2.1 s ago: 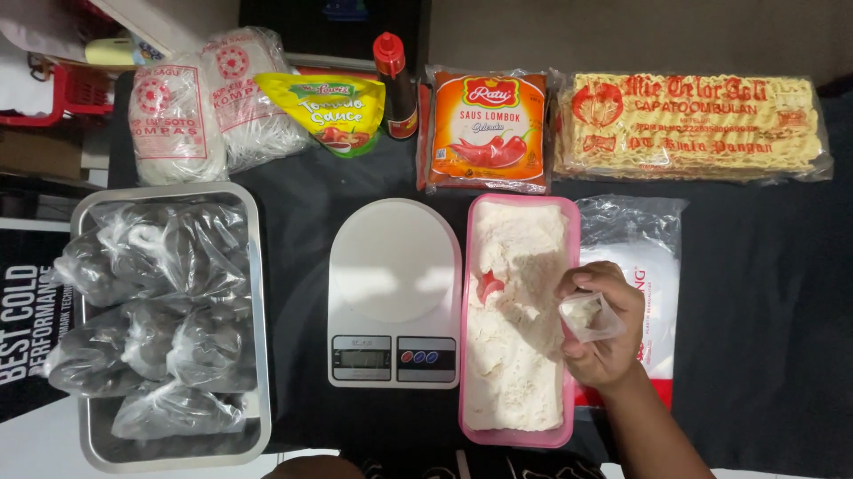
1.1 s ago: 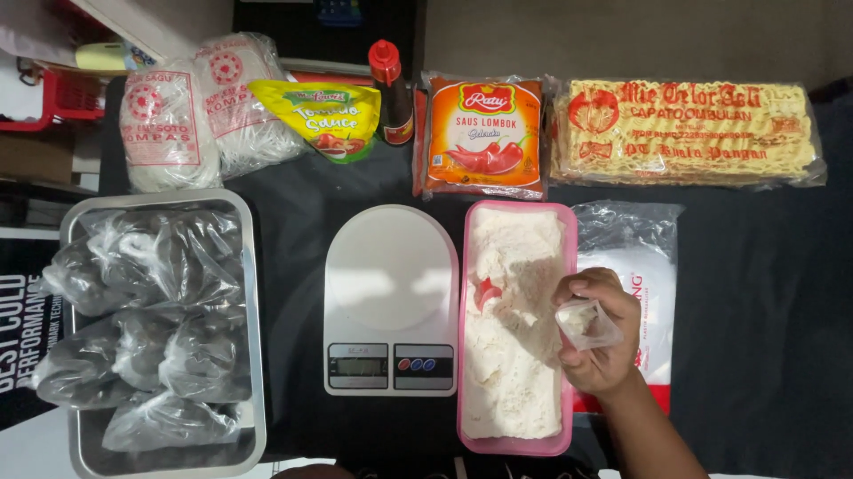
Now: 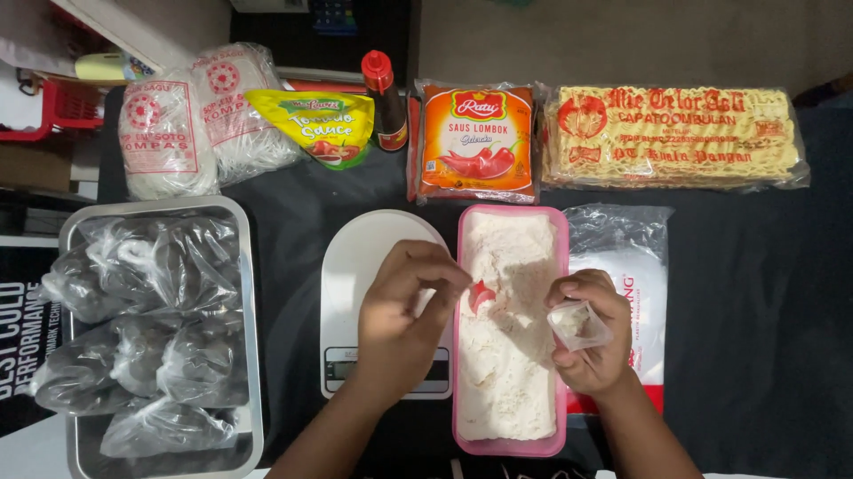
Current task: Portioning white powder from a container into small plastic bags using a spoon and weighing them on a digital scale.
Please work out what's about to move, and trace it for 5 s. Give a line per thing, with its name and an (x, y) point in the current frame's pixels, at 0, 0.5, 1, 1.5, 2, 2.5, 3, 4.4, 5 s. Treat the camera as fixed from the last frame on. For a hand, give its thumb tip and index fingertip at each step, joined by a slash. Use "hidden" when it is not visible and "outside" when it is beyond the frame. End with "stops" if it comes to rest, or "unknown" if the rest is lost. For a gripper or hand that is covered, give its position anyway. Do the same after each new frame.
small red plastic spoon: (478, 294) (487, 312) (487, 313) (487, 274) (480, 306) hidden hidden (498, 326) (494, 297)
left hand: (462, 285)/(466, 284) (484, 308)/(486, 310) (477, 320)/(494, 314) (476, 290)/(494, 280) (475, 328)/(478, 331) (466, 349)/(470, 361) (461, 339)/(478, 345) (492, 338)/(501, 332) (488, 321)/(497, 316)
right hand: (558, 353)/(561, 289) (583, 353)/(566, 286) (600, 355)/(574, 291) (598, 357)/(571, 293) (594, 356)/(567, 292) (591, 354)/(567, 293) stops

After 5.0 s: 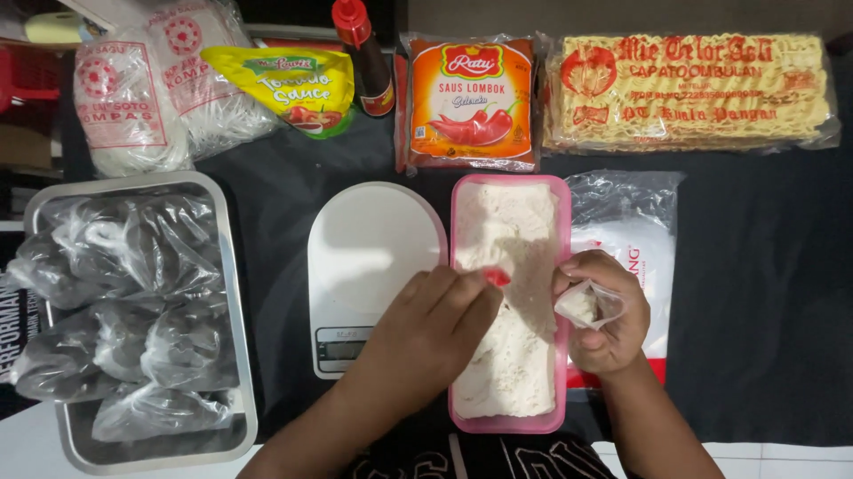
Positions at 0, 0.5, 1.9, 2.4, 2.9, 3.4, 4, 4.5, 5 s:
small red plastic spoon: (490, 277) (469, 254) (467, 251) (487, 268) (462, 269) (526, 302) (568, 322) (491, 316) (471, 310)
small clear bag of white powder: (588, 305) (609, 309) (577, 316) (587, 306) (556, 297) (541, 302) (564, 311) (597, 297) (584, 299)
left hand: (482, 306)/(492, 300) (461, 292)/(468, 275) (437, 251)/(441, 244) (475, 266)/(485, 261) (431, 269)/(436, 261) (507, 305)/(511, 297) (543, 354)/(581, 333) (478, 323)/(494, 315) (459, 310)/(464, 302)
right hand: (590, 337)/(569, 271) (598, 356)/(587, 264) (561, 353)/(566, 268) (566, 341)/(579, 264) (542, 327)/(553, 259) (527, 328)/(544, 267) (559, 341)/(545, 277) (607, 326)/(589, 259) (589, 327)/(574, 264)

